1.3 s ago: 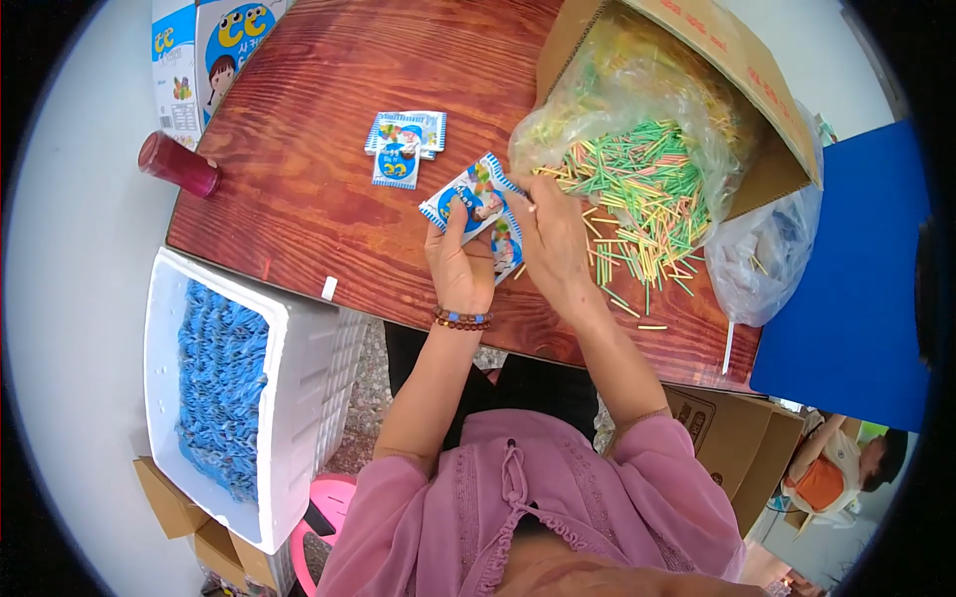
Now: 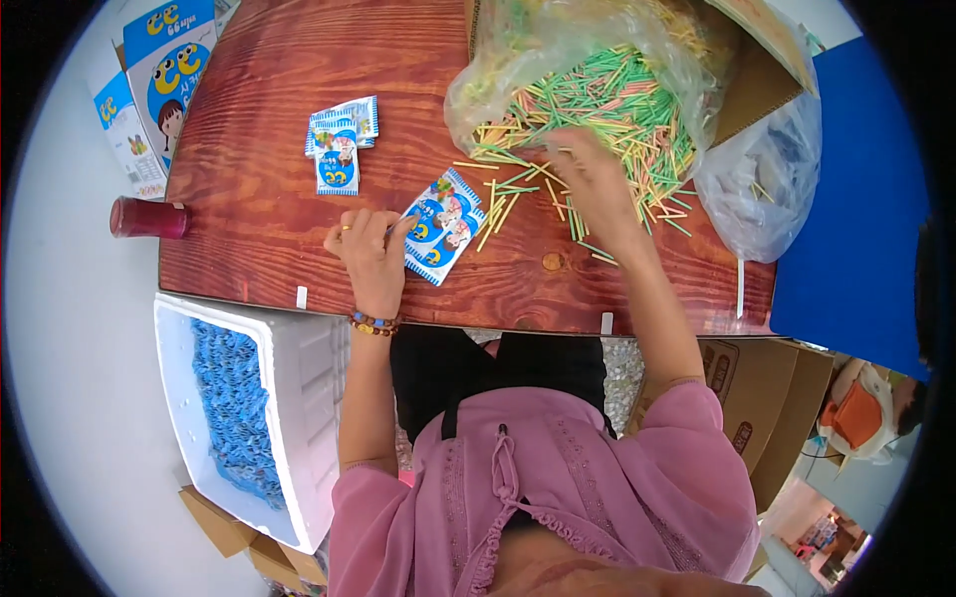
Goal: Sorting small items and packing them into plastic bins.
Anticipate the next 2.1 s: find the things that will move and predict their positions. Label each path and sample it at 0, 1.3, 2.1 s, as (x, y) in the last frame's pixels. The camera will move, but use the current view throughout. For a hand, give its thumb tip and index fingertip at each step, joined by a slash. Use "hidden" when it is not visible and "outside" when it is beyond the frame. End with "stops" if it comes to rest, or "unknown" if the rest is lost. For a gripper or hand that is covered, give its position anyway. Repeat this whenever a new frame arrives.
blue and white candy packet: (439, 213) (466, 216) (457, 221)
left hand: (412, 220)/(404, 226) (421, 208)/(441, 209) (420, 213)/(438, 213)
right hand: (560, 158)/(553, 136) (495, 240)/(488, 212) (601, 135)/(604, 117)

